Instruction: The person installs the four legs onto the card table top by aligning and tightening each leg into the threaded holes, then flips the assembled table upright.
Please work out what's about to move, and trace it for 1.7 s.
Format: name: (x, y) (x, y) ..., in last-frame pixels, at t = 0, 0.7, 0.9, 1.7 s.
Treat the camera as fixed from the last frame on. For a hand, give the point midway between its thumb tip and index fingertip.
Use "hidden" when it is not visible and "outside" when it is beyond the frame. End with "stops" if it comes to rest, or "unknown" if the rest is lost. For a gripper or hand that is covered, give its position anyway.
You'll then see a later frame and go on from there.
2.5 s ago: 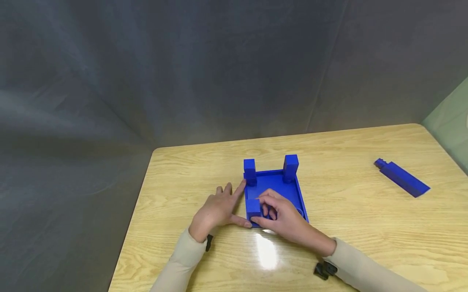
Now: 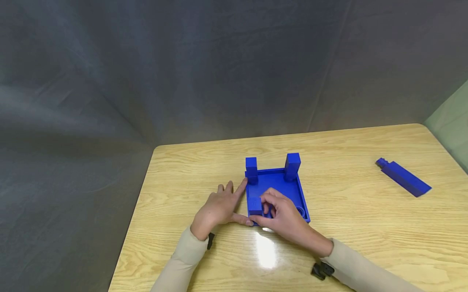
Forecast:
right hand: (260, 215) (260, 214) (261, 213) (299, 203)

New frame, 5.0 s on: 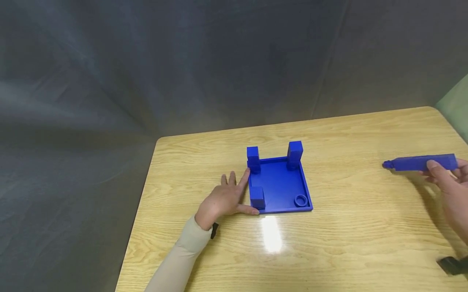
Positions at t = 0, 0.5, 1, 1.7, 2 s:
blue square table leg with threaded tip: (420, 163) (411, 164) (388, 165) (358, 176) (348, 179)
right hand: (439, 162) (430, 160) (403, 162) (372, 174) (362, 178)

